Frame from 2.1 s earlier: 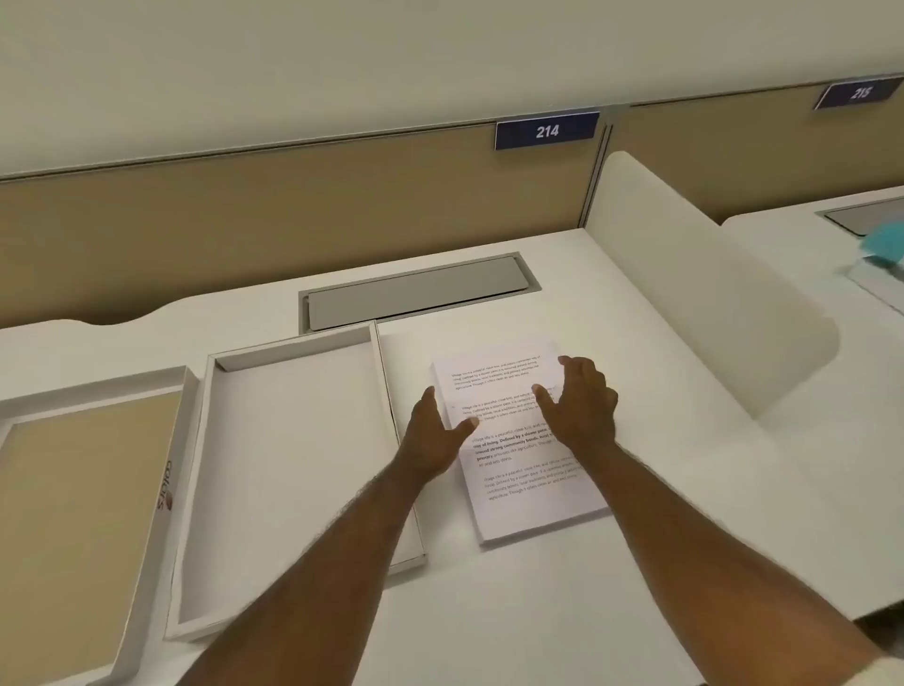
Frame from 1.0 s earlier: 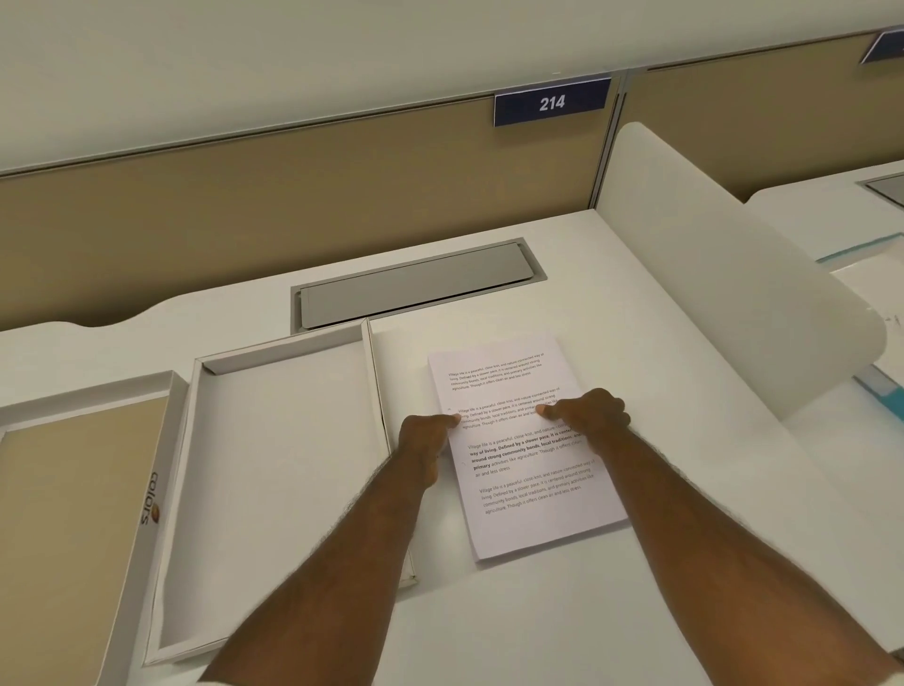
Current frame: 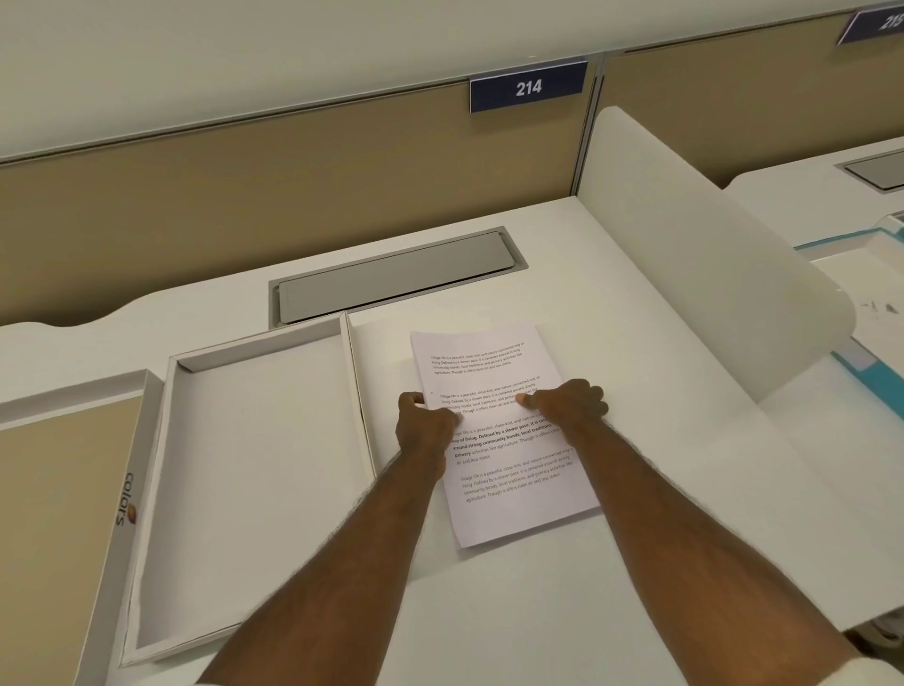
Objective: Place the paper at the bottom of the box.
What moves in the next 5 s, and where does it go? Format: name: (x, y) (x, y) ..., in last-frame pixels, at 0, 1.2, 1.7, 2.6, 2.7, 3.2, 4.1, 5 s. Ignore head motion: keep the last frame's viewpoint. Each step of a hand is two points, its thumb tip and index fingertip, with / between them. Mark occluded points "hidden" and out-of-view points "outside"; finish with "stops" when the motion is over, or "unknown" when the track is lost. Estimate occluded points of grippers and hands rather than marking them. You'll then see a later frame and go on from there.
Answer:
stack of printed paper: (499, 427) (507, 420) (472, 331) (141, 433) (151, 442) (163, 447) (192, 437) (259, 460)
left hand: (455, 419)/(430, 402) (451, 416)/(440, 389) (402, 346)/(387, 309) (88, 453)/(44, 421) (99, 461)/(54, 432) (110, 469)/(85, 438) (125, 479)/(122, 457) (204, 469)/(184, 483)
right hand: (520, 397)/(570, 394) (541, 373)/(555, 368) (532, 286)/(543, 278) (241, 382)/(256, 365) (245, 395)/(261, 378) (248, 411)/(264, 390) (284, 422)/(291, 415) (314, 422)/(340, 416)

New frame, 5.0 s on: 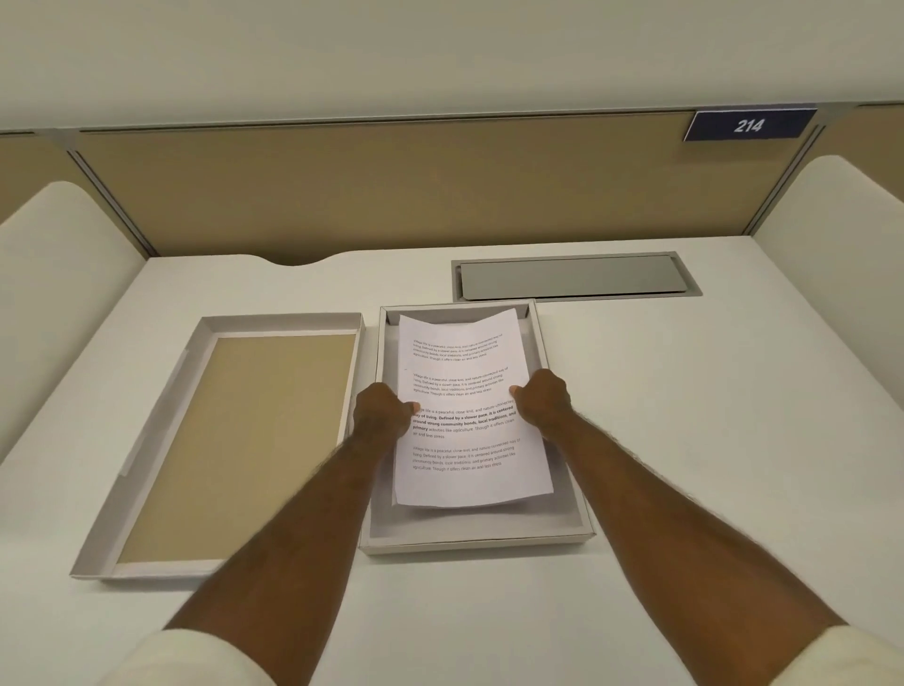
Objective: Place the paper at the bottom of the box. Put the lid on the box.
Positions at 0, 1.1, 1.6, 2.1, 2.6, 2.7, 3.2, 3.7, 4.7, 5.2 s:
green and white box lid: (243, 436) (243, 436) (243, 436) (243, 436) (243, 436) (259, 439) (228, 396) (140, 249) (275, 236) (384, 257)
left hand: (420, 406)/(396, 414) (419, 411)/(392, 397) (427, 399)/(395, 388) (300, 399)/(280, 373) (128, 509)/(100, 503) (121, 522)/(104, 519) (41, 478)/(53, 471) outside (164, 345)/(165, 330) (292, 336)/(310, 326)
right hand: (513, 389)/(530, 390) (509, 384)/(534, 387) (504, 382)/(532, 375) (376, 393)/(382, 376) (330, 448)/(354, 421) (334, 459)/(354, 427) (327, 425)/(337, 366) (162, 274)/(193, 284) (286, 258)/(287, 233) (485, 244)/(470, 234)

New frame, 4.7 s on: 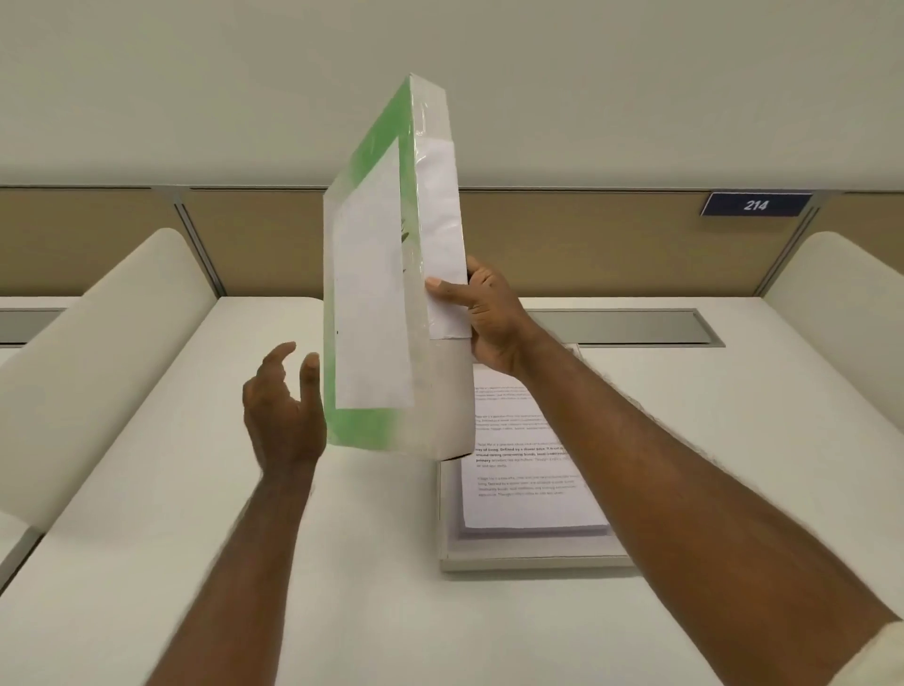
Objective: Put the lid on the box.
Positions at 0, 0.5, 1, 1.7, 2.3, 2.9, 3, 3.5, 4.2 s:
green and white box lid: (388, 276) (468, 297) (521, 349) (526, 387) (530, 408) (535, 433) (534, 436) (532, 441) (529, 443)
left hand: (312, 357)/(299, 348) (390, 361)/(400, 354) (443, 374)/(434, 361) (442, 405)/(445, 398) (442, 428)/(438, 418) (443, 462)/(427, 445) (444, 465)/(427, 446) (453, 468)/(446, 439) (513, 460)/(492, 424)
right hand: (426, 290)/(421, 271) (570, 288)/(554, 279) (597, 349)/(598, 340) (602, 373)/(605, 369) (610, 402)/(611, 395) (617, 430)/(620, 416) (616, 435)/(620, 419) (610, 449)/(609, 424) (554, 452)/(559, 419)

